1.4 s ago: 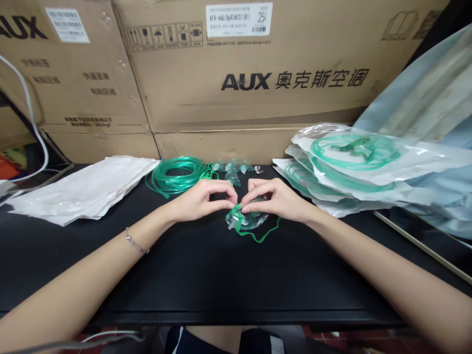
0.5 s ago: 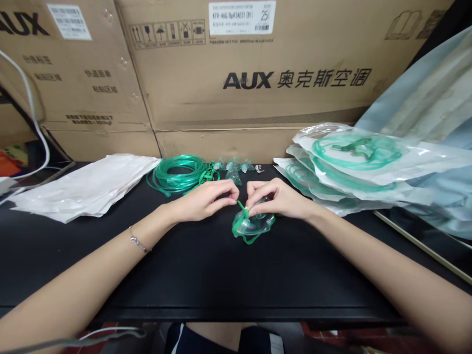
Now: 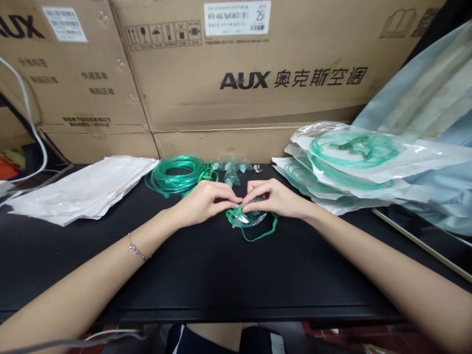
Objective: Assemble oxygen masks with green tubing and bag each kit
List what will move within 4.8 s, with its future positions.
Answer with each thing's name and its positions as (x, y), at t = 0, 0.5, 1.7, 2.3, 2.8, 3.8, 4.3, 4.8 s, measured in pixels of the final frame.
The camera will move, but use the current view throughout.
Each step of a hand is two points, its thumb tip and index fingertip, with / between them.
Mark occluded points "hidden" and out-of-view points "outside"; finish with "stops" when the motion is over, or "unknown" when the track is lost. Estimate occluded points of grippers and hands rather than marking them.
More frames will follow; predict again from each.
clear oxygen mask: (247, 214) (247, 209) (225, 182) (224, 184) (226, 185) (232, 192) (236, 193) (238, 194)
green elastic strap: (254, 233) (250, 234) (245, 209) (238, 232) (239, 236) (239, 246) (240, 249) (240, 251)
left hand: (239, 206)/(244, 207) (235, 197)/(237, 196) (219, 186)/(213, 185) (224, 185)/(216, 188) (232, 182)/(219, 187) (238, 181)/(238, 189) (238, 181)/(245, 186) (235, 180)/(247, 178)
right hand: (243, 211)/(239, 207) (243, 206)/(238, 201) (256, 180)/(255, 177) (246, 201)/(236, 187) (236, 204)/(230, 204) (248, 178)/(251, 182) (248, 180)/(250, 183) (245, 184)/(250, 186)

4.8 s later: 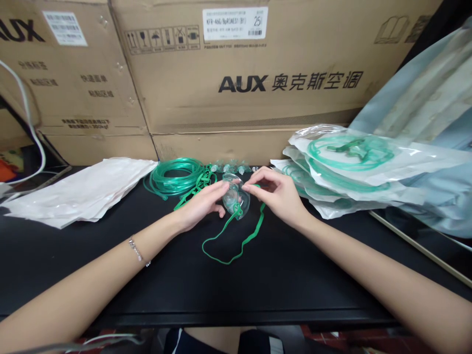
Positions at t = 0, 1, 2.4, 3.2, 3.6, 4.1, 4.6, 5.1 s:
clear oxygen mask: (235, 197) (231, 197) (228, 192) (227, 194) (235, 193) (226, 188) (227, 204) (230, 204)
green elastic strap: (237, 254) (233, 256) (232, 254) (222, 260) (245, 231) (257, 218) (263, 223) (271, 232)
left hand: (233, 183)/(245, 180) (246, 213)/(247, 186) (231, 207)/(231, 192) (241, 212)/(233, 181) (235, 199)/(233, 191) (222, 179)/(221, 172) (230, 193)/(227, 189) (228, 202)/(223, 194)
right hand: (242, 187)/(247, 188) (234, 203)/(243, 206) (265, 184)/(264, 186) (238, 202)/(236, 197) (244, 194)/(239, 185) (241, 207)/(234, 200) (244, 207)/(241, 209) (258, 214)/(246, 183)

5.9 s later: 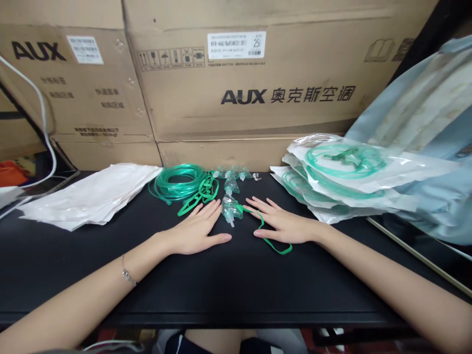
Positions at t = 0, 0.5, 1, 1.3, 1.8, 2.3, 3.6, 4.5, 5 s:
coil of green tubing: (180, 179) (180, 179) (180, 179) (180, 179) (181, 176) (178, 164) (176, 152) (171, 150) (175, 149)

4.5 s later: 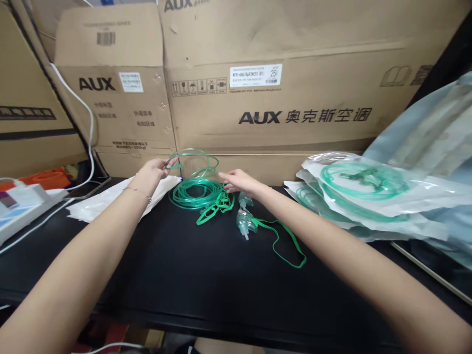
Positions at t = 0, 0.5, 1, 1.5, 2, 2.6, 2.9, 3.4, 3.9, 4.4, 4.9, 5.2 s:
clear oxygen mask: (246, 222) (246, 222) (246, 222) (246, 222) (246, 222) (240, 201) (235, 199) (232, 199) (235, 210) (237, 214) (238, 207) (236, 213)
green elastic strap: (283, 241) (283, 241) (283, 241) (283, 241) (283, 241) (266, 215) (245, 195) (248, 206) (248, 207) (252, 209) (249, 203) (251, 209)
coil of green tubing: (193, 165) (196, 164) (260, 173) (294, 252) (299, 260) (308, 260) (309, 259) (305, 259) (307, 259) (308, 260) (311, 259) (314, 262)
right hand: (218, 173)/(222, 172) (207, 158)/(204, 156) (283, 168)/(276, 169) (286, 227)/(286, 227) (276, 212)/(269, 213) (247, 237)/(238, 237) (253, 216)/(246, 215) (251, 218)/(247, 224) (251, 221)/(249, 222) (252, 225)/(249, 230) (252, 221)/(252, 224) (254, 225)/(257, 231)

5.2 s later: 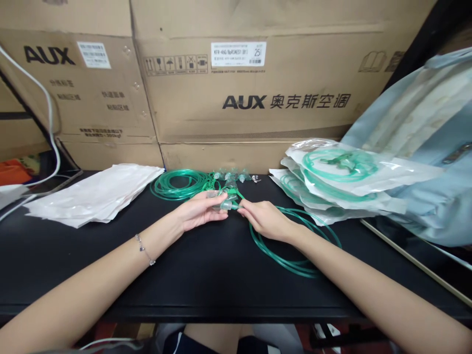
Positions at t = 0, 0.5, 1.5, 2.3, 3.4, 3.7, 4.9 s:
clear oxygen mask: (221, 200) (222, 203) (255, 236) (230, 222) (228, 210) stops
green elastic strap: (235, 194) (236, 195) (263, 205) (255, 210) (235, 207) (235, 209) (242, 207)
coil of green tubing: (294, 241) (294, 240) (264, 238) (252, 240) stops
left hand: (228, 195)/(225, 197) (230, 197)/(227, 200) (241, 232)/(265, 227) (227, 240)/(235, 212) (226, 219)/(230, 197) (227, 219)/(230, 204) (227, 215)/(233, 211)
right hand: (238, 210)/(242, 217) (236, 214)/(240, 220) (268, 209)/(255, 199) (267, 212)/(268, 193) (235, 205)/(230, 203) (239, 208)/(229, 209) (248, 207)/(236, 201)

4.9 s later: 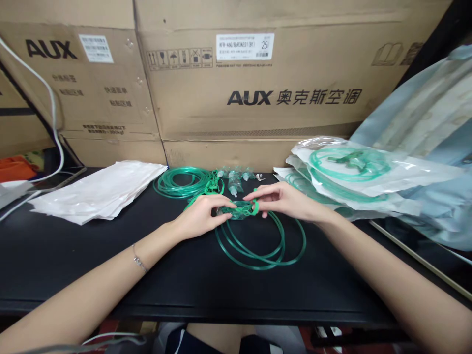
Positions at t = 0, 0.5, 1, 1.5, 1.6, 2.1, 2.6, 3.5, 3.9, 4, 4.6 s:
green elastic strap: (249, 207) (241, 203) (237, 204) (241, 209) (241, 210) (238, 209) (246, 209) stops
left hand: (232, 214)/(238, 211) (233, 214)/(236, 213) (236, 207)/(235, 204) (233, 207)/(238, 211) (234, 210)/(239, 214) (232, 212)/(233, 200) (229, 217)/(231, 218) (220, 247)/(238, 221) (220, 249)/(238, 230) (221, 248)/(238, 229) unknown
right hand: (253, 207)/(241, 201) (243, 205)/(239, 209) (247, 215)/(239, 216) (246, 207)/(245, 202) (245, 206)/(244, 202) (245, 212)/(240, 209) (266, 233)/(250, 203) (271, 249)/(252, 229) unknown

